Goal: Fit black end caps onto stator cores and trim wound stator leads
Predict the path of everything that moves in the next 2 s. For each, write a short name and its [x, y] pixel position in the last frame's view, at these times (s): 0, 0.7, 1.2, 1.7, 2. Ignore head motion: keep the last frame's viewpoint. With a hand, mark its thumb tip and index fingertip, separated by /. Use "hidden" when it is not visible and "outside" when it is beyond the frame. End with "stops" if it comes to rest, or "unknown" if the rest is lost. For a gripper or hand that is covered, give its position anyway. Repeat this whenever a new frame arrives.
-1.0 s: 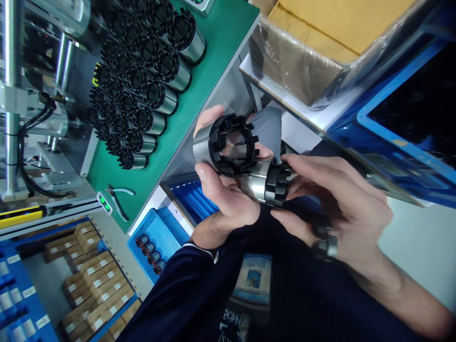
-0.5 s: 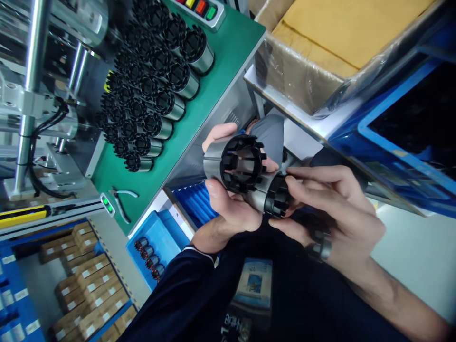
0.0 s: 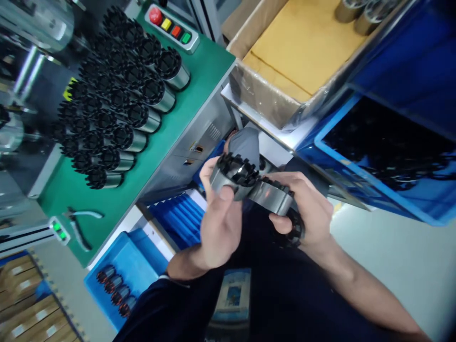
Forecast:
steel stator core: [233, 178] hidden hidden [271, 190] [267, 190]
steel stator core: [271, 198] hidden hidden [271, 215] [267, 215]
black plastic end cap: [291, 229] outside hidden hidden hidden
right hand: [264, 222]/[261, 185] outside [422, 150]/[413, 138] [380, 190]/[381, 175] [379, 187]/[383, 174]

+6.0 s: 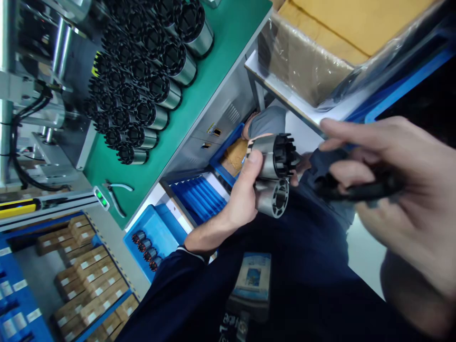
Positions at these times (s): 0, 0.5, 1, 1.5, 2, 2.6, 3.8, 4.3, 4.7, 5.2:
steel stator core: [269, 157] [242, 154] [220, 165] [205, 151] [180, 177] [170, 221] [140, 219] hidden hidden hidden
steel stator core: [271, 198] [274, 191] [262, 189] [246, 183] [222, 218] [194, 285] [146, 241] [100, 241] [1, 278] [97, 145]
black plastic end cap: [286, 156] [249, 152] [223, 162] [206, 148] [184, 172] [175, 213] [139, 214] hidden hidden hidden
black plastic end cap: [356, 184] [294, 193] [290, 185] [262, 187] [238, 225] [204, 297] [143, 236] [116, 185] [105, 162] [95, 144]
left hand: [249, 145]/[286, 146] [177, 150]/[254, 115] [121, 165]/[232, 134] [142, 161]/[222, 133] [103, 200]/[191, 158] [105, 244]/[177, 207] [106, 235]/[142, 212] [119, 210]/[144, 192] unknown
right hand: [318, 177]/[321, 134] [284, 199]/[301, 165] [270, 211]/[298, 167] [252, 211]/[277, 170] [253, 229]/[249, 218] [233, 276]/[185, 322] [179, 239]/[138, 237] [72, 264]/outside [24, 314]/outside [164, 226]/[149, 227]

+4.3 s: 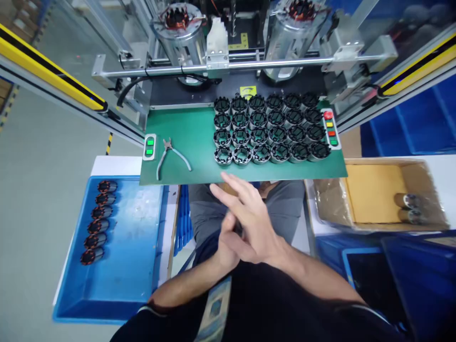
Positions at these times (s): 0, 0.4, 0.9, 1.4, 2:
steel stator core: [238, 230] [221, 228] [198, 119] [205, 111] [203, 109]
black plastic end cap: [223, 179] [210, 147] [198, 118] [205, 108] [203, 107]
right hand: [229, 238]/[231, 188] [211, 257]/[200, 197] [234, 232]/[224, 225] [221, 224]/[211, 220] [227, 234]/[217, 229]

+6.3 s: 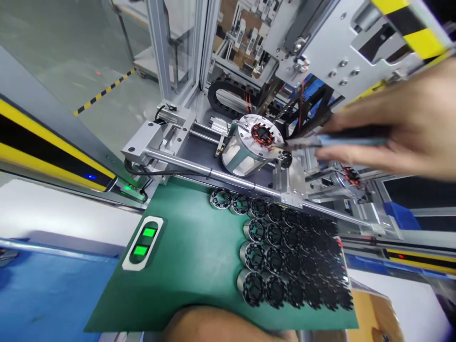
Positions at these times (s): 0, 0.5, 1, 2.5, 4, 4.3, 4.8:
light blue cutting pliers: hidden [337, 264] [341, 274] stops
copper-wound stator: [262, 135] [262, 135] [264, 130] [158, 296] [185, 232] stops
copper-wound stator: [351, 177] [351, 177] [356, 177] outside [167, 269] stops
stator core with black end caps: [274, 290] [274, 290] [274, 290] hidden outside hidden hidden
stator core with black end caps: [251, 287] [251, 287] [251, 287] [251, 287] outside hidden hidden

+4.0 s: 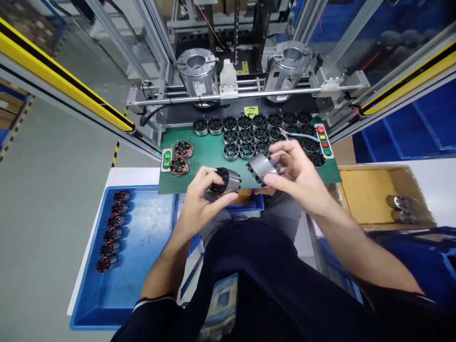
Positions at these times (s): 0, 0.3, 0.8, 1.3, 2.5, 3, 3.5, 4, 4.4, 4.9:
stator core with black end caps: [263, 168] [286, 166] [282, 172] [283, 172] [269, 158] [305, 28] [295, 42] [294, 48] [291, 52] [291, 52]
stator core with black end caps: [224, 182] [238, 196] [248, 195] [250, 193] [251, 192] [235, 178] [235, 172] [229, 167] [227, 164] [223, 147]
left hand: [236, 193]/[222, 193] [254, 220]/[233, 211] [264, 220]/[251, 206] [266, 216]/[253, 203] [264, 212]/[252, 202] [238, 184]/[235, 185] [236, 177]/[232, 178] [234, 167]/[218, 161] [235, 169]/[221, 161] [216, 143]/[229, 150]
right hand: [260, 178]/[263, 154] [299, 171]/[274, 144] [287, 192]/[279, 152] [298, 174]/[286, 156] [271, 160]/[261, 145] [290, 54]/[298, 22] [295, 59]/[287, 40] [301, 58]/[288, 42] [264, 26]/[267, 22] unknown

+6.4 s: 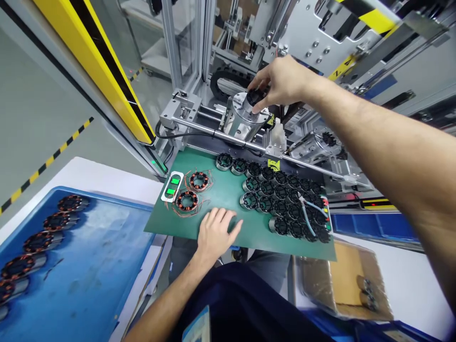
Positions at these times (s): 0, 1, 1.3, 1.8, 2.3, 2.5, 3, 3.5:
copper-wound stator: [187, 201] [187, 201] [187, 201] [186, 201] [141, 250] [198, 286] [250, 327] hidden
left hand: [239, 219]/[235, 218] [232, 222]/[231, 225] [184, 222]/[161, 214] [195, 202]/[173, 197] [175, 232]/[141, 218] [216, 287]/[199, 247] outside/[252, 310] unknown

